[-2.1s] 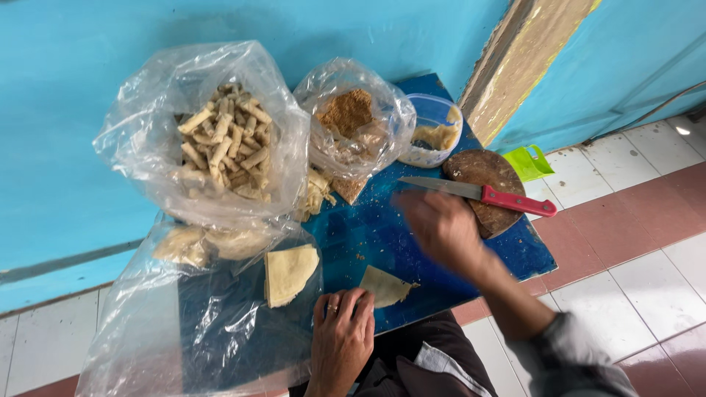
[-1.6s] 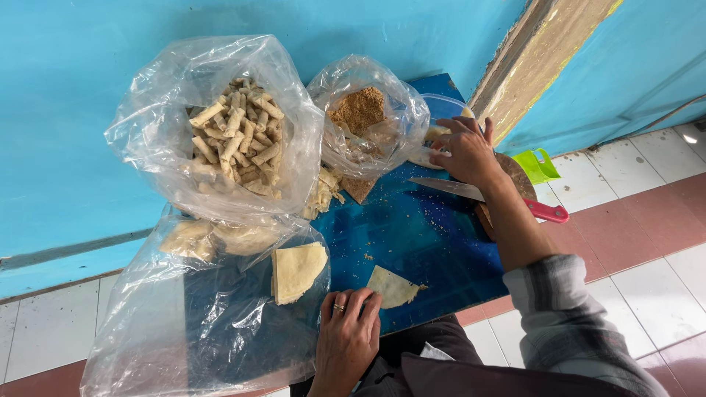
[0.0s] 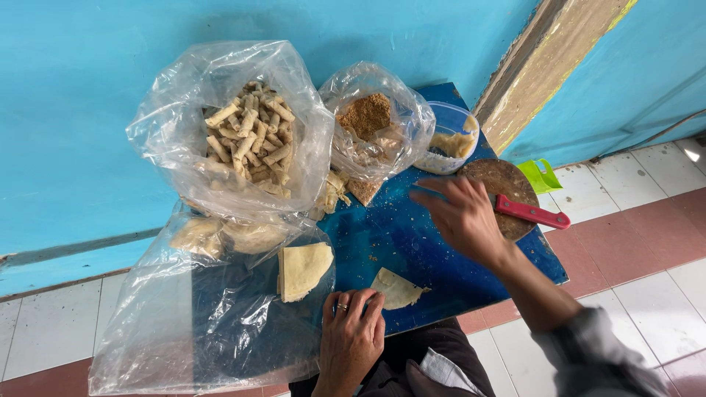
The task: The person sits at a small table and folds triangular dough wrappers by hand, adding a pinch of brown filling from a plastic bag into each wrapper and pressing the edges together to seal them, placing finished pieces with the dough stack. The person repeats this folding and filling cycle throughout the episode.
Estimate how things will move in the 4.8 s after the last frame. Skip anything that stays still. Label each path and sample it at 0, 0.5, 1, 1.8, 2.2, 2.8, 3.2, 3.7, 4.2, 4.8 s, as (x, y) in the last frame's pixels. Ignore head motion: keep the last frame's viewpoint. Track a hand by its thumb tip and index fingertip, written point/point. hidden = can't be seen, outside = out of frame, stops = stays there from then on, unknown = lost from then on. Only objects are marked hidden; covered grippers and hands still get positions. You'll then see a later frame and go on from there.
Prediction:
small plastic spoon: hidden hidden hidden (369, 129) (393, 238) (374, 171) (363, 131) (394, 241) (405, 298) (400, 289)
left hand: (378, 315)/(379, 295) (373, 312)/(373, 298) (370, 310)/(373, 295) (370, 313)/(368, 297) (363, 311)/(366, 296) (360, 304)/(363, 293) (361, 306)/(363, 292) (364, 313)/(369, 302) (382, 326)/(391, 301) (379, 323)/(386, 301)
right hand: (429, 211)/(415, 198) (354, 124)/(352, 121) (353, 134)/(355, 125) (378, 122)/(379, 128) (410, 234)/(406, 232) (356, 128)/(355, 129) (376, 128)/(378, 132) (414, 236)/(409, 233) (420, 296)/(417, 287) (425, 288)/(413, 275)

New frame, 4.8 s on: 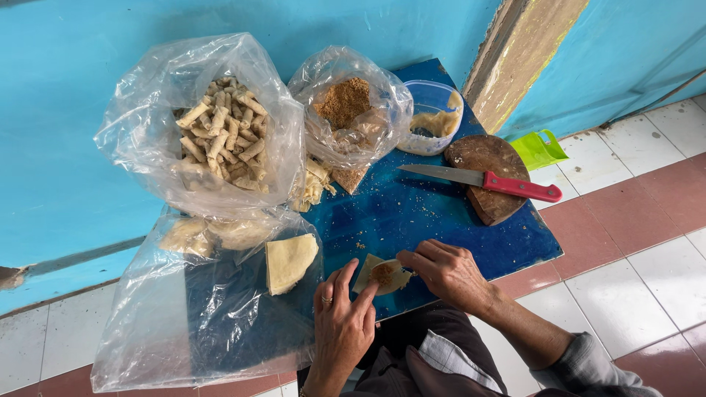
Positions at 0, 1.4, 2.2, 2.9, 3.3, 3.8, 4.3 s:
ragged-edged triangular dough wrapper: (381, 277) (378, 277) (377, 271) (376, 265) stops
small plastic spoon: (387, 269) (340, 116) stops
left hand: (370, 304)/(375, 282) (360, 292)/(354, 290) (372, 302)/(372, 285) (371, 274)/(363, 269) (371, 284)/(370, 274) (369, 278)/(366, 265) (370, 276)/(366, 258)
right hand: (413, 267)/(400, 255) (395, 282)/(403, 273) (386, 302)/(380, 280) (385, 282)/(378, 274) (377, 277)/(384, 271) (378, 273)/(378, 266) (381, 271)/(378, 262)

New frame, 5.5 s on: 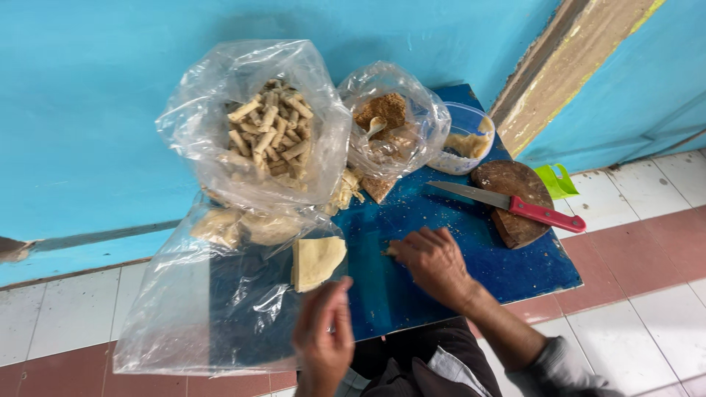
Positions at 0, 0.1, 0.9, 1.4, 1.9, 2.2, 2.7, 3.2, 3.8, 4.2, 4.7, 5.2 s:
triangular dough wrapper: hidden hidden (315, 259) (327, 238) (394, 274) (389, 279) stops
left hand: (340, 292)/(340, 275) (304, 291)/(295, 276) (303, 277)/(298, 275) (310, 281)/(307, 269) (362, 293)/(366, 278) (387, 293)/(383, 278) (387, 297)/(385, 283) stops
right hand: (397, 255)/(390, 243) (383, 241)/(381, 224) (315, 292)/(307, 266) (337, 231)/(333, 235) (398, 298)/(394, 280) (401, 287)/(397, 260) (446, 182)/(459, 159) (445, 184)/(460, 164) (449, 176)/(461, 155) (416, 276)/(387, 263) (407, 265)/(381, 247) (432, 190)/(420, 176)

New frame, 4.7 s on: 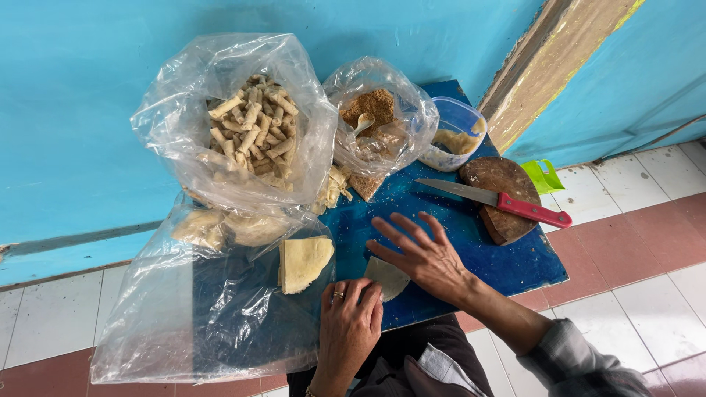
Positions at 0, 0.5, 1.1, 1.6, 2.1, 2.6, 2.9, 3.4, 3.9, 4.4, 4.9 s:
small plastic spoon: (364, 122) (364, 122) (351, 117) (360, 117) (369, 118) (362, 121) (376, 128) (391, 276) (388, 279) (391, 244) (363, 130)
left hand: (380, 301)/(378, 287) (377, 297)/(376, 287) (373, 296)/(371, 286) (367, 298)/(364, 286) (368, 297)/(364, 287) (369, 297)/(366, 287) (369, 297)/(366, 286) (377, 298)/(369, 273) (383, 298)/(372, 272) (367, 303)/(355, 290) (366, 294)/(359, 293)
right hand: (400, 262)/(373, 244) (425, 183)/(413, 169) (348, 118)/(347, 108) (351, 127)/(349, 124) (384, 117)/(379, 111) (370, 116)/(369, 111) (395, 127)/(389, 122) (418, 274)/(409, 267) (422, 293)/(407, 287) (432, 256)/(417, 250) (390, 222)/(390, 218)

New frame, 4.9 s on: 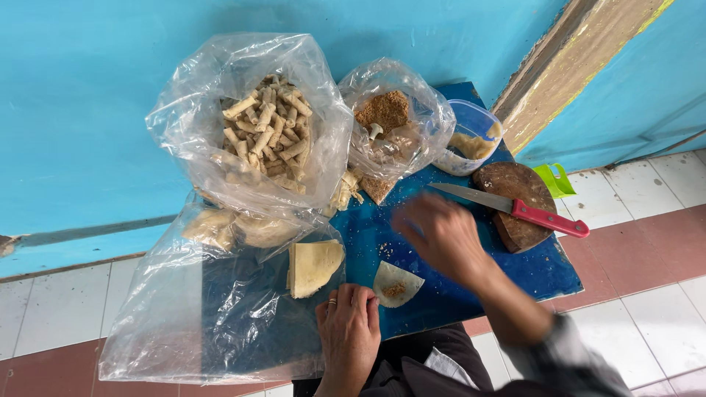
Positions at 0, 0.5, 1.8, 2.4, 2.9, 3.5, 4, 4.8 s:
triangular dough wrapper: (396, 285) (396, 288) (389, 279) (387, 277) (389, 276) (390, 274) (386, 268) (379, 295)
left hand: (377, 301)/(370, 299) (388, 305)/(381, 289) (391, 289)/(387, 288) (391, 290)/(389, 286) (389, 291)/(388, 283) (383, 287)/(386, 278) (382, 280)/(384, 268) (364, 313)/(361, 321)
right hand: (403, 228)/(403, 224) (415, 296)/(421, 285) (398, 294)/(401, 284) (397, 291)/(402, 282) (395, 291)/(398, 284) (402, 286)/(394, 274) (409, 283)/(392, 263) (387, 306)/(377, 291)

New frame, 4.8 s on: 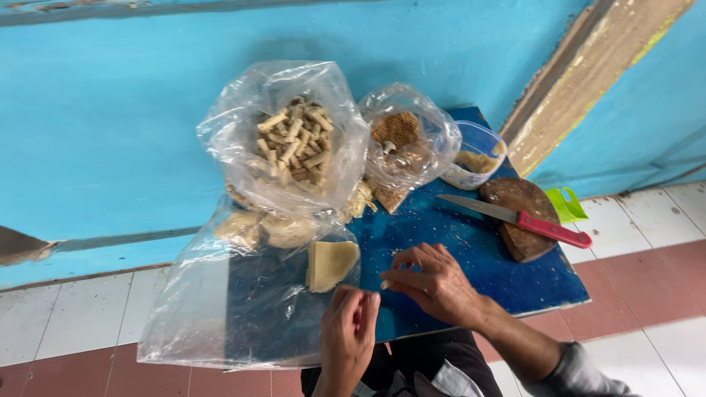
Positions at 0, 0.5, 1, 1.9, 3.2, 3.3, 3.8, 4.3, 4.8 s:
triangular dough wrapper: hidden hidden (327, 266) (325, 265) (329, 247) (347, 237) (387, 301) (396, 302) (396, 302)
left hand: (372, 297)/(370, 306) (315, 292)/(306, 279) (314, 287)/(309, 280) (316, 281)/(308, 281) (313, 285)/(301, 283) (312, 285)/(300, 282) (298, 292)/(286, 288) (380, 298)/(372, 278) (380, 281)/(380, 276)
right hand: (394, 291)/(384, 277) (309, 221)/(297, 209) (333, 277)/(328, 272) (325, 275)/(326, 268) (343, 229)/(341, 229) (365, 221)/(365, 219) (391, 322)/(391, 306) (464, 170)/(456, 151) (463, 166)/(461, 155)

